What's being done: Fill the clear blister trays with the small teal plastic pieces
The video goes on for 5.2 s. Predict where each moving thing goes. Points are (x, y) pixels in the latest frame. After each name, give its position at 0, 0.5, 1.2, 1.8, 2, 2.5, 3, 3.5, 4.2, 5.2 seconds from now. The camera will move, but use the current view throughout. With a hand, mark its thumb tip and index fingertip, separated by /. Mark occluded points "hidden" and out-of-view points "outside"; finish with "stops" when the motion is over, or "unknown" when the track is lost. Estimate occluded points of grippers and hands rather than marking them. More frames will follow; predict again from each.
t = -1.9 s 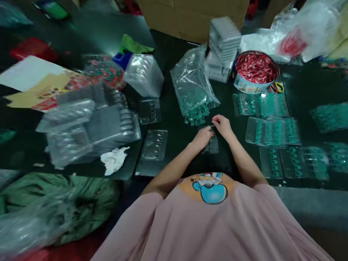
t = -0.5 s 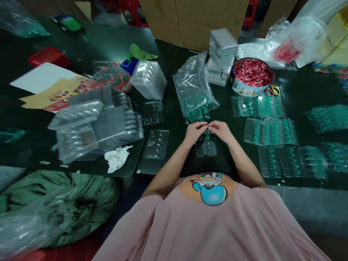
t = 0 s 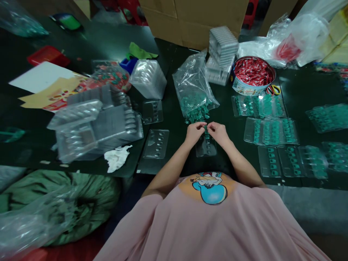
small teal plastic piece: (206, 126) (207, 126) (210, 129) (207, 128) (206, 126) (208, 135) (208, 136) (209, 140) hidden hidden
small teal plastic piece: hidden hidden hidden hidden hidden hidden hidden hidden (207, 117) (208, 133)
left hand: (203, 129)/(206, 124) (206, 129)/(206, 124) (207, 130)/(211, 129) (206, 129)/(204, 130) (206, 127)/(205, 128) (208, 135)/(206, 133) (206, 135)/(205, 134) (205, 142)/(208, 141) (209, 140)/(213, 140) (208, 136)/(208, 131)
right hand: (208, 128)/(207, 129) (208, 129)/(207, 130) (211, 129)/(212, 128) (209, 131)/(207, 129) (209, 127)/(209, 126) (210, 134)/(212, 131) (210, 135)/(215, 133) (214, 142)/(211, 141) (210, 120)/(207, 118) (206, 137)/(211, 136)

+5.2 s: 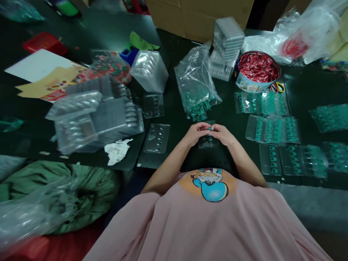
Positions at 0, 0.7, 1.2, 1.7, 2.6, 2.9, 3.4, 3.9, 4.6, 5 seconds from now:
clear blister tray: (207, 135) (207, 135) (207, 134) (207, 134) (207, 134) (207, 134) (207, 133) (206, 133) (248, 157) (267, 160)
small teal plastic piece: (210, 128) (211, 135) (210, 137) hidden hidden hidden hidden hidden hidden hidden
small teal plastic piece: hidden hidden hidden (205, 117) (209, 125) (211, 137) (210, 141) hidden hidden hidden
left hand: (210, 132)/(209, 127) (211, 138)/(212, 133) (210, 139)/(213, 137) (210, 140)/(212, 136) (207, 127)/(209, 123) (209, 139)/(211, 136) (211, 145)/(213, 142) (210, 145)/(211, 145) (209, 145)/(212, 144) (184, 141)/(186, 138)
right hand: (208, 133)/(212, 132) (216, 133)/(216, 133) (216, 132)/(216, 132) (206, 119)/(205, 116) (210, 128)/(211, 127) (212, 137)/(213, 139) (217, 138)/(217, 138) (217, 135)/(214, 132) (263, 161)/(257, 152) (275, 162)/(275, 156)

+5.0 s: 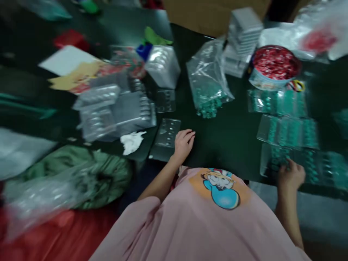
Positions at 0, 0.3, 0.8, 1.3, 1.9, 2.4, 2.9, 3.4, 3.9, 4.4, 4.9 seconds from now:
clear blister tray: (275, 161) (267, 160) stops
clear blister tray: (168, 133) (165, 135) (208, 137) (181, 127) (199, 134) stops
clear blister tray: hidden hidden (210, 138) (225, 132) (218, 134) (220, 136) stops
small teal plastic piece: hidden hidden hidden hidden hidden (211, 114) (217, 121) (219, 120) (220, 115) (222, 123) (221, 125)
left hand: (191, 137)/(193, 134) (171, 140)/(169, 133) (199, 131)/(202, 127) (190, 138)/(190, 132) (212, 147)/(214, 139) (212, 150)/(215, 145) (216, 127)/(216, 118) (220, 122)/(221, 113) (219, 118)/(222, 113) (221, 126)/(224, 124) (218, 118)/(220, 113)
right hand: (283, 164)/(284, 158) (263, 148)/(262, 143) (216, 137)/(214, 135) (235, 129)/(230, 125) (228, 130)/(225, 125) (211, 117)/(210, 114) (219, 121)/(218, 119) (221, 122)/(220, 122) (232, 116)/(231, 114) (228, 114)/(227, 112) (218, 107)/(218, 105)

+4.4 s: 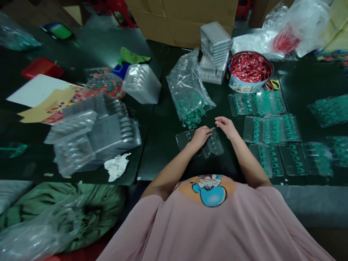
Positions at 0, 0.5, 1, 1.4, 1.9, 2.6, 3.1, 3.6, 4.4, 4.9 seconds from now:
small teal plastic piece: hidden (205, 114) (209, 125) (210, 126) (204, 126) (203, 126) (215, 124) (212, 129) (202, 132) (201, 133)
left hand: (211, 134)/(214, 131) (206, 127)/(207, 121) (211, 127)/(212, 121) (209, 126)/(209, 120) (202, 126)/(203, 123) (202, 128)/(203, 123) (54, 58)/(44, 55) unknown
right hand: (216, 122)/(214, 120) (205, 116)/(204, 114) (210, 124)/(210, 124) (211, 126)/(211, 125) (206, 126)/(207, 124) (204, 127)/(205, 125) (214, 123)/(216, 121) (211, 127)/(213, 125) (203, 130)/(205, 128) (201, 131)/(204, 130)

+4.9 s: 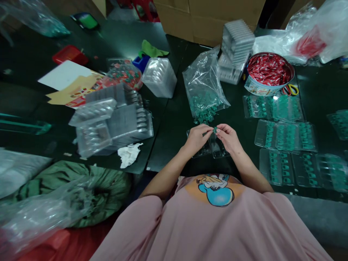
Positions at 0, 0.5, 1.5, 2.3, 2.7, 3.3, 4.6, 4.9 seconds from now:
small teal plastic piece: (215, 130) (216, 132) (221, 130) (214, 135) (218, 134) (223, 127) hidden hidden
left hand: (212, 131)/(215, 131) (212, 133)/(213, 133) (203, 128)/(206, 131) (213, 134)/(211, 133) (217, 134)/(217, 131) (224, 128)/(224, 124) (222, 139)/(222, 139) (214, 131)/(213, 130)
right hand: (216, 129)/(218, 128) (217, 131)/(218, 130) (223, 128)/(224, 127) (216, 135)/(216, 136) (220, 134)/(221, 135) (234, 124)/(233, 123) (224, 138)/(220, 137) (223, 132)/(220, 131)

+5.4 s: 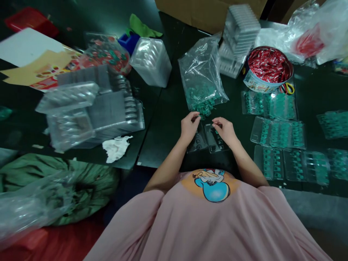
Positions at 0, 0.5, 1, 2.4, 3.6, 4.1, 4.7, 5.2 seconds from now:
small teal plastic piece: (199, 116) (220, 129) (219, 131) hidden hidden hidden hidden hidden
small teal plastic piece: hidden hidden hidden hidden (210, 112) (211, 119) (219, 127) (215, 133)
left hand: (200, 119)/(201, 116) (220, 133)/(220, 127) (219, 134)/(220, 129) (222, 131)/(217, 131) (220, 139)/(221, 133) (210, 125)/(211, 118) (219, 129)/(219, 124) (214, 134)/(216, 129)
right hand: (213, 125)/(211, 123) (220, 133)/(220, 132) (230, 133)/(228, 132) (226, 134)/(223, 136) (213, 115)/(209, 114) (212, 120)/(212, 117) (227, 128)/(225, 128) (230, 138)/(230, 137)

